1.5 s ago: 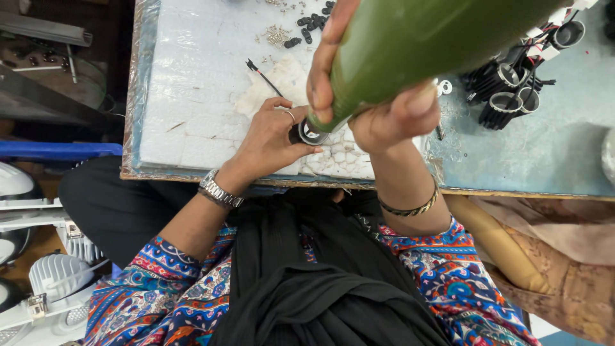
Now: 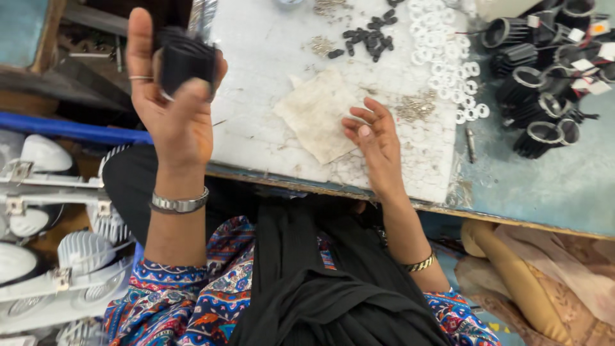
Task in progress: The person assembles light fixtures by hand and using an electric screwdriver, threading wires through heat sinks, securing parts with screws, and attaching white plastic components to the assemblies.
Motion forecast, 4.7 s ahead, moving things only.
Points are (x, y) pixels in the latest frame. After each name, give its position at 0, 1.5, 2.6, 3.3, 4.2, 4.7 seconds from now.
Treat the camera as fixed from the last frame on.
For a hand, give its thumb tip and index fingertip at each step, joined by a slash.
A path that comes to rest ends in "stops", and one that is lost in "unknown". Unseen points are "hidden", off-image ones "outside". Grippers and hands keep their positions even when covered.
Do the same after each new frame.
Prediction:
black finned heat sink with wire: (185, 65) (329, 145) (326, 154) (331, 162) (330, 149) (329, 150)
left hand: (202, 85)/(163, 31) (337, 171)/(334, 122) (333, 167)/(331, 139) (326, 168)/(327, 150) (333, 168)/(331, 139) (330, 169)/(330, 147)
right hand: (361, 127)/(364, 101) (351, 114)/(350, 110) (330, 175)/(338, 177) (352, 175)/(359, 169) (334, 167)/(343, 171) (330, 173)/(335, 172)

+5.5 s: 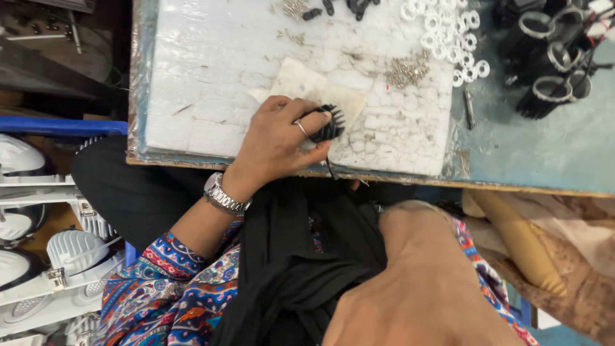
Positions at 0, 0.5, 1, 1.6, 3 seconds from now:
left hand: (326, 144)/(324, 117) (328, 140)/(326, 113) (330, 143)/(332, 118) (328, 146)/(330, 121) (327, 136)/(331, 102)
right hand: (385, 237)/(396, 240) (368, 178)/(370, 169) (403, 33)/(404, 10) outside (349, 121)/(358, 109)

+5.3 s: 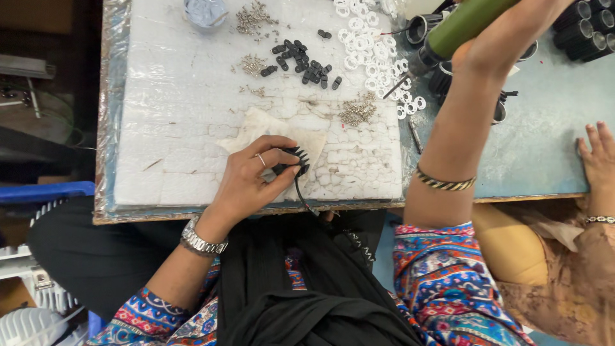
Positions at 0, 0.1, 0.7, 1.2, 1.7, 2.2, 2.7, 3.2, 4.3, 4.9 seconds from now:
green electric screwdriver: hidden hidden (450, 35) (503, 48) (448, 99) (442, 91) (442, 90) (449, 90) (436, 92) (433, 92)
left hand: (295, 169)/(293, 161) (295, 169)/(292, 162) (295, 172)/(292, 166) (304, 180)/(295, 169) (310, 182)/(299, 164) (307, 174)/(299, 161) (306, 173)/(300, 162) (300, 171)/(299, 164) stops

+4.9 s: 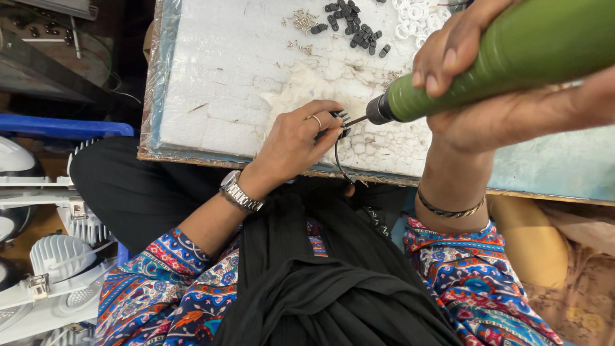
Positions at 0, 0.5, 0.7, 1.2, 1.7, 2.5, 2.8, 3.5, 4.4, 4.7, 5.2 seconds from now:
green electric screwdriver: (500, 60) (512, 47) (550, 45) (564, 7) outside outside outside outside outside (552, 27) (504, 32)
black finned heat sink with wire: (335, 125) (332, 126) (326, 130) (335, 130) (335, 130) (335, 130) (342, 121) (335, 119) (326, 133) (323, 127) (320, 123)
left hand: (337, 132)/(333, 125) (333, 133)/(329, 126) (329, 137)/(325, 128) (289, 51)/(291, 47) (294, 55)/(288, 48) (339, 92)/(333, 83) (335, 127)/(333, 118) (333, 127)/(328, 119) (341, 102)/(337, 74) (333, 156)/(331, 118) (332, 149)/(325, 118)
right hand: outside/(480, 55) outside/(486, 44) outside/(548, 31) outside outside outside outside outside outside outside/(497, 33) outside

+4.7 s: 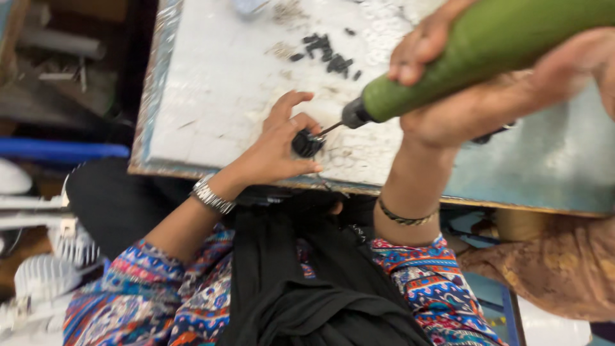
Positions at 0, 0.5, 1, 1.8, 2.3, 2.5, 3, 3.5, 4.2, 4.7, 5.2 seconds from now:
green electric screwdriver: (480, 50) (447, 55) (435, 56) (455, 31) (443, 75) (451, 82) (457, 57) (465, 63) (431, 47) (419, 53) (449, 61)
black finned heat sink with wire: (307, 143) (304, 140) (303, 135) (310, 135) (310, 139) (309, 140) (309, 138) (314, 138) (311, 136) (321, 133) (325, 126)
left hand: (318, 170)/(315, 135) (317, 164)/(309, 135) (315, 156)/(316, 115) (323, 158)/(316, 122) (323, 167)/(314, 123) (328, 165)/(317, 121) (328, 147)/(323, 125) (329, 149)/(325, 130) (330, 149)/(324, 123) (326, 145)/(318, 122) (326, 137)/(317, 118)
right hand: (599, 76)/(441, 55) (567, 68)/(452, 14) (536, 86)/(442, 11) (550, 15)/outside (553, 107)/(441, 38) (563, 116)/(454, 48) (565, 89)/(457, 23) (577, 100)/(461, 34) (555, 52)/(425, 41) (517, 35)/(420, 25) (527, 105)/(422, 36)

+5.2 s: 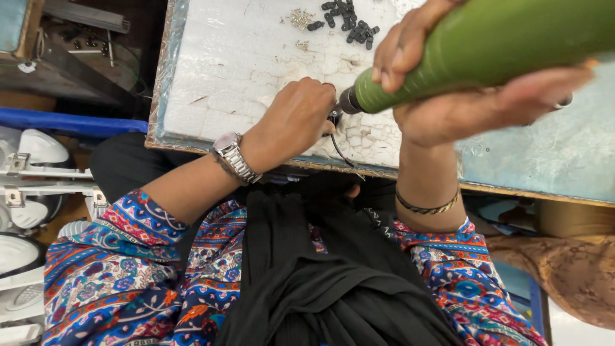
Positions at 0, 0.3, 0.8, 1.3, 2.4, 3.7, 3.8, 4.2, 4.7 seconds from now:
green electric screwdriver: (471, 50) (462, 49) (441, 59) (438, 52) (513, 74) (506, 80) (506, 83) (499, 89) (502, 81)
black finned heat sink with wire: (331, 117) (325, 121) (326, 122) (322, 123) (316, 139) (322, 139) stops
left hand: (333, 128)/(323, 108) (330, 132)/(318, 111) (328, 133)/(316, 112) (322, 128)/(308, 113) (302, 138)/(292, 121) (313, 147)/(316, 129) stops
right hand: (565, 108)/(439, 18) (534, 89)/(413, 31) (563, 83)/(422, 37) (589, 64)/(446, 24) (559, 99)/(476, 55) outside/(506, 42) outside/(504, 31) outside/(495, 32) outside/(471, 44)

